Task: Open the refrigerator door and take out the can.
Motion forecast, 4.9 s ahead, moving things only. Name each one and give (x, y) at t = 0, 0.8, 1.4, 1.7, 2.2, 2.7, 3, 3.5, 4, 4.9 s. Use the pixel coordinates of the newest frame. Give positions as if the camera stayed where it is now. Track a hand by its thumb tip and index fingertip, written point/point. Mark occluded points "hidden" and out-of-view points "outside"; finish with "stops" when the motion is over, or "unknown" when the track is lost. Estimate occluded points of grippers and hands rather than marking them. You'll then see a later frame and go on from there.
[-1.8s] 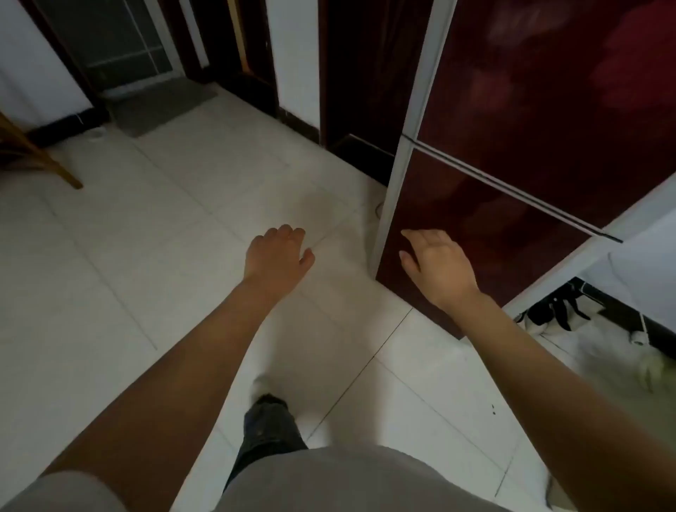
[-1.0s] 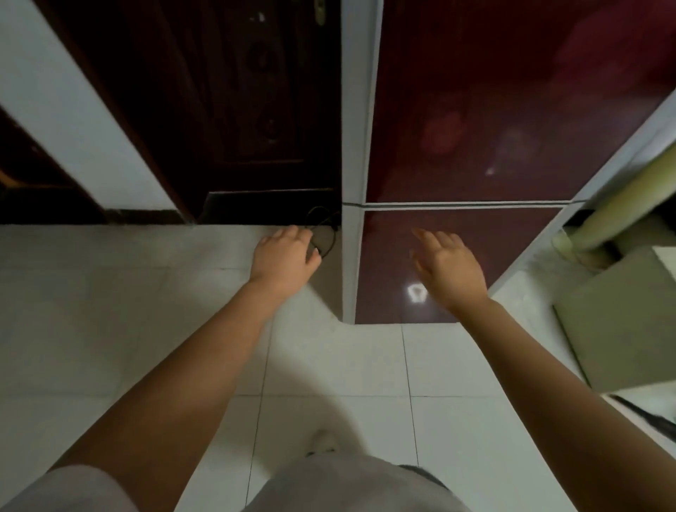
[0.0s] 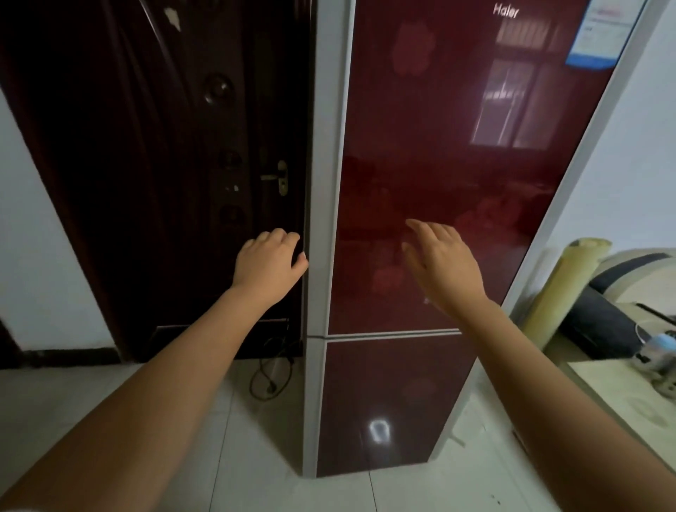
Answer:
dark red upper refrigerator door: (454, 158) (454, 158) (454, 158) (454, 158) (455, 160) (457, 162) (465, 167) (474, 180) (507, 202) (643, 234)
left hand: (303, 250)/(296, 234) (305, 229)/(292, 195) (300, 212)/(305, 171) (306, 213)/(316, 173) (308, 214)/(318, 175) (305, 216)/(319, 176) (308, 221)/(317, 176) (318, 228)/(328, 183) (359, 232)/(366, 178) (461, 286)/(494, 223)
right hand: (407, 244)/(413, 220) (366, 196)/(375, 159) (313, 157)/(347, 122) (302, 164)/(348, 123) (306, 169)/(349, 125) (307, 169)/(350, 126) (310, 176)/(357, 128) (333, 194)/(387, 138) (391, 226)/(438, 178) outside

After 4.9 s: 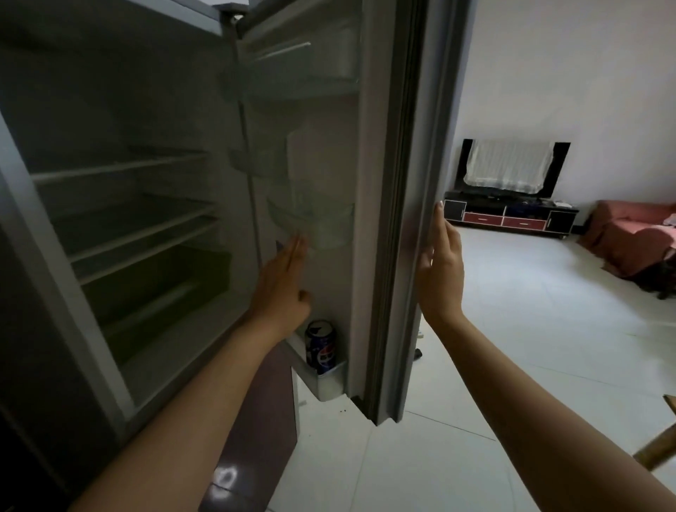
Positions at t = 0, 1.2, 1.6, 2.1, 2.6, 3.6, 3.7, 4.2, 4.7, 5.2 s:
dark red upper refrigerator door: (343, 201) (363, 213) (364, 217) (365, 215) (366, 210) (327, 224) (309, 225) (204, 225) (155, 213) (145, 198)
blue Pepsi can: (321, 346) (344, 340) (344, 341) (343, 338) (333, 314) (225, 342) (196, 350) (23, 392) outside outside
left hand: (307, 286)/(302, 230) (356, 344)/(329, 315) (357, 339)/(335, 323) (359, 341)/(334, 326) (352, 318)/(325, 299) (253, 341)/(205, 319) (228, 347)/(175, 324) (59, 386)/outside outside outside
right hand: (427, 246)/(443, 200) (432, 265)/(453, 231) (431, 265)/(452, 233) (432, 263)/(456, 231) (437, 260)/(466, 221) (373, 279)/(382, 246) (347, 285)/(358, 250) (191, 308)/(208, 256) (86, 308)/(94, 251) (67, 304)/(54, 253)

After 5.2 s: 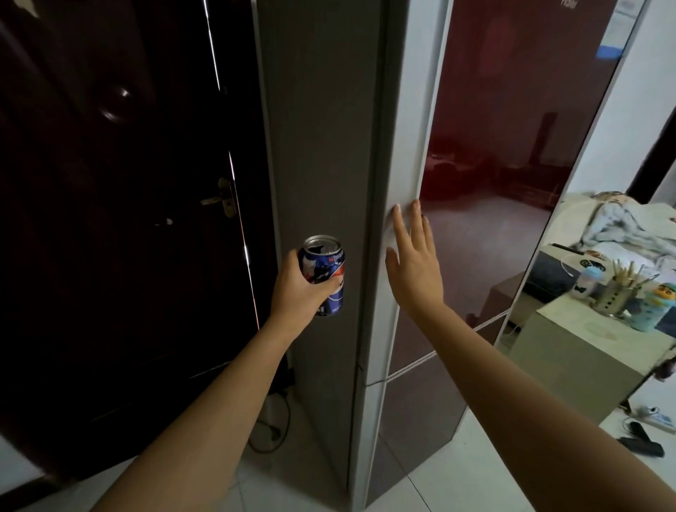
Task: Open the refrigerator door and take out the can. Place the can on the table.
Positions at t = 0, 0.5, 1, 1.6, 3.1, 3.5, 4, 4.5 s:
dark red upper refrigerator door: (491, 169) (498, 192) (498, 192) (498, 192) hidden hidden hidden hidden
blue Pepsi can: (322, 274) (332, 282) (396, 317) (513, 379) hidden hidden hidden hidden
left hand: (342, 279)/(315, 250) (351, 287)/(326, 257) (413, 324)/(394, 289) (534, 397)/(514, 347) unknown
right hand: (391, 245)/(400, 203) (403, 263)/(408, 232) (420, 349)/(405, 348) (539, 425)/(520, 417) unknown

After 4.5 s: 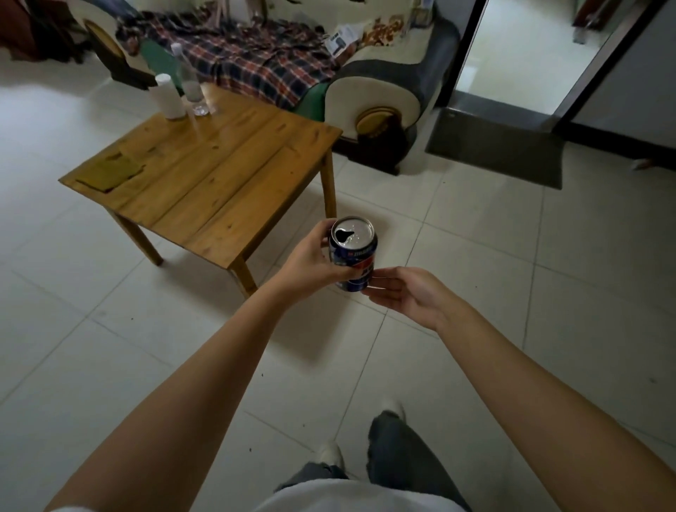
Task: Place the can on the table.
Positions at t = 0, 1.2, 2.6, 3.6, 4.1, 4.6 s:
blue Pepsi can: (353, 253) (326, 83) (224, 95) (223, 140) stops
left hand: (363, 270)/(350, 222) (336, 89)/(318, 71) (238, 92)/(212, 93) (235, 140)/(212, 138) (232, 140)/(202, 141) (201, 111)/(176, 107)
right hand: (384, 279)/(367, 279) (344, 100)/(336, 108) (239, 105)/(235, 112) (241, 145)/(234, 151) (236, 128)/(231, 136) (212, 78)/(199, 79)

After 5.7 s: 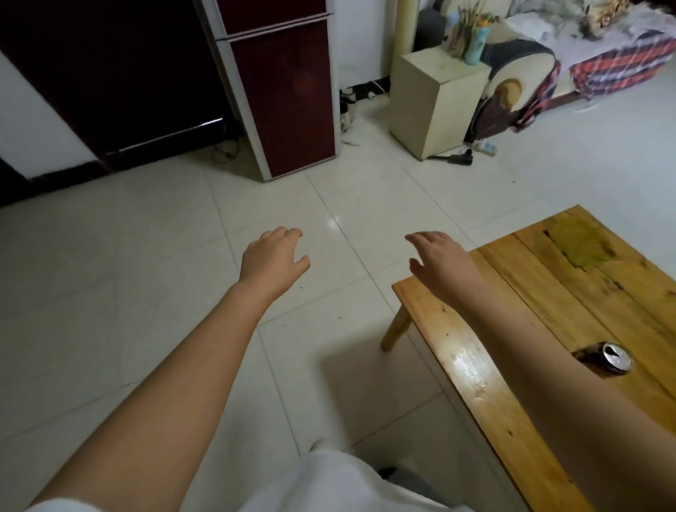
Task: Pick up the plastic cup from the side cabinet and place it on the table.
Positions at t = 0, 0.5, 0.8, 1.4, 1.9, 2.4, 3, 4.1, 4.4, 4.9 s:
left hand: (306, 251)/(299, 226) (268, 237)/(262, 216) (272, 206)/(267, 188) (299, 125)/(295, 115) (318, 75)/(318, 68) (347, 41)/(348, 36) (402, 10)/(403, 6) (423, 15)/(425, 12) (427, 44)/(428, 40) (424, 71)/(425, 64)
right hand: (412, 257)/(408, 230) (366, 244)/(364, 219) (361, 219)/(359, 197) (367, 139)/(366, 125) (374, 83)/(377, 73) (392, 49)/(398, 42) (440, 19)/(444, 13) (445, 21)/(454, 21) (442, 45)/(454, 44) (437, 57)/(454, 52)

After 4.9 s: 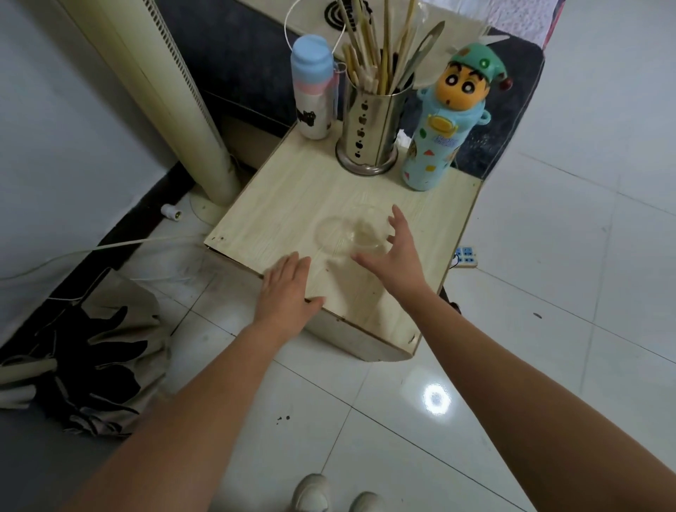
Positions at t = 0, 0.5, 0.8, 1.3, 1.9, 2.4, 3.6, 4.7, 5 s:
clear plastic cup: (361, 230) (355, 232) (377, 224) (537, 190) hidden hidden hidden hidden hidden
left hand: (323, 291)/(305, 250) (323, 292)/(305, 254) (313, 293)/(306, 260) (411, 279)/(426, 223) outside unknown
right hand: (352, 253)/(394, 204) (345, 246)/(379, 204) (355, 243)/(395, 190) (532, 251)/(627, 91) unknown

